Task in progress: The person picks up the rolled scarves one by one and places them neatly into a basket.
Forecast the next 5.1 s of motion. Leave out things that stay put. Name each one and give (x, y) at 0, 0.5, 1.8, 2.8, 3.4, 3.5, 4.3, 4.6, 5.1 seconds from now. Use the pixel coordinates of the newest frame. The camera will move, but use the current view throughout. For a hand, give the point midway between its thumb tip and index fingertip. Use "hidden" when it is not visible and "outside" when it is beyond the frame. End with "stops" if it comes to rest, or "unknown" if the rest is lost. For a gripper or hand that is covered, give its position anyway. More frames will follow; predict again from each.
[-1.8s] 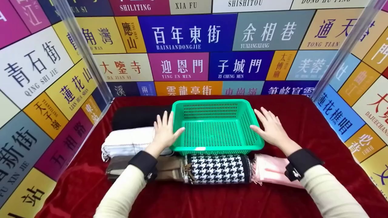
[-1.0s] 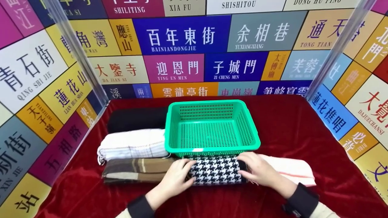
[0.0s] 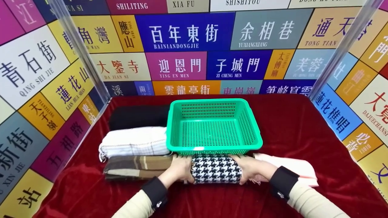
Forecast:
black-and-white houndstooth rolled scarf: (216, 169) (216, 169) (223, 166) (221, 133) (216, 110) (214, 108) (209, 122) stops
left hand: (197, 165) (195, 168) (204, 160) (194, 128) (193, 107) (192, 105) (197, 111) (196, 112) (194, 107)
right hand: (237, 166) (237, 164) (247, 161) (249, 129) (244, 105) (243, 103) (230, 103) (231, 103) (237, 98)

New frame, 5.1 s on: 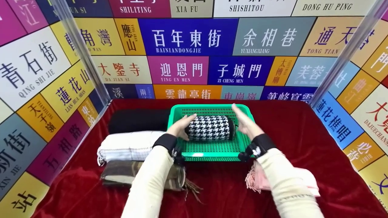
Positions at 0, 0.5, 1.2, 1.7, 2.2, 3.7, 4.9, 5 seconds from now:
pink rolled scarf: (295, 179) (295, 179) (295, 179) (285, 181) (285, 182) (216, 175) (221, 178) (221, 178)
left hand: (195, 112) (184, 111) (209, 157) (211, 178) (210, 180) (213, 166) (211, 176) (210, 176)
right hand: (239, 104) (276, 102) (281, 161) (279, 175) (278, 171) (215, 170) (233, 174) (233, 174)

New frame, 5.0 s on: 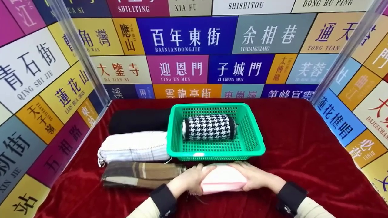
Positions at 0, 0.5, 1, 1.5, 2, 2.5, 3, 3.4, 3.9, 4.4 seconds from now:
pink rolled scarf: (222, 179) (223, 179) (224, 177) (227, 176) (229, 166) (229, 142) (222, 128) (216, 132) (215, 142) (214, 145)
left hand: (212, 176) (217, 174) (217, 174) (218, 172) (211, 162) (209, 136) (206, 122) (203, 127) (200, 136) (217, 142)
right hand: (234, 173) (235, 173) (237, 171) (242, 170) (250, 160) (253, 136) (243, 121) (235, 127) (234, 132) (234, 143)

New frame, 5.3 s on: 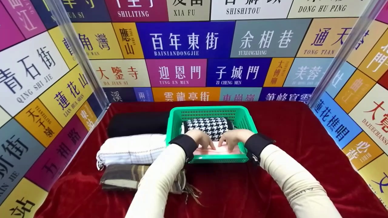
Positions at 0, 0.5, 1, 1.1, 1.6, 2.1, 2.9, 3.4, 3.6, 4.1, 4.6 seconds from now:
brown plaid rolled scarf: (142, 178) (142, 178) (142, 178) (142, 178) (144, 179) (144, 178) (156, 180) (205, 184) (219, 181) (227, 181) (225, 183)
left hand: (212, 144) (213, 138) (165, 141) (159, 153) (148, 177) (154, 174) (169, 173) (215, 177) (229, 174) (234, 176) (211, 177)
right hand: (228, 146) (227, 136) (253, 144) (249, 151) (244, 169) (246, 172) (250, 170) (253, 162) (251, 161) (241, 170) (244, 180)

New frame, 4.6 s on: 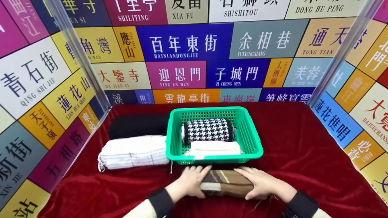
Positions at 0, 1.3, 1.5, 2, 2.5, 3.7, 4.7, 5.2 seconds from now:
brown plaid rolled scarf: (224, 183) (222, 182) (223, 182) (222, 182) (222, 183) (223, 137) (212, 132) (213, 134)
left hand: (211, 177) (195, 182) (194, 182) (194, 182) (194, 182) (187, 135) (187, 130) (200, 127)
right hand: (244, 180) (252, 180) (254, 179) (252, 180) (253, 182) (259, 131) (242, 128) (234, 127)

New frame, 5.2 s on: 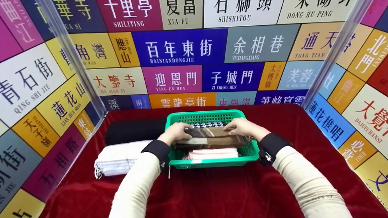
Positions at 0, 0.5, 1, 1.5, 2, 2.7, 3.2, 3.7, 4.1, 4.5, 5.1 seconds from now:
white striped rolled scarf: (129, 158) (129, 158) (129, 158) (129, 158) (129, 158) (131, 158) (131, 159) (131, 159) (131, 160) (129, 160) (121, 177)
left hand: (197, 131) (197, 140) (197, 143) (190, 127) (142, 145) (144, 150) (145, 154) (145, 154) (145, 152) (141, 151) (133, 168)
right hand: (231, 130) (229, 138) (230, 140) (235, 128) (255, 170) (254, 183) (254, 184) (254, 185) (253, 185) (257, 182) (256, 183)

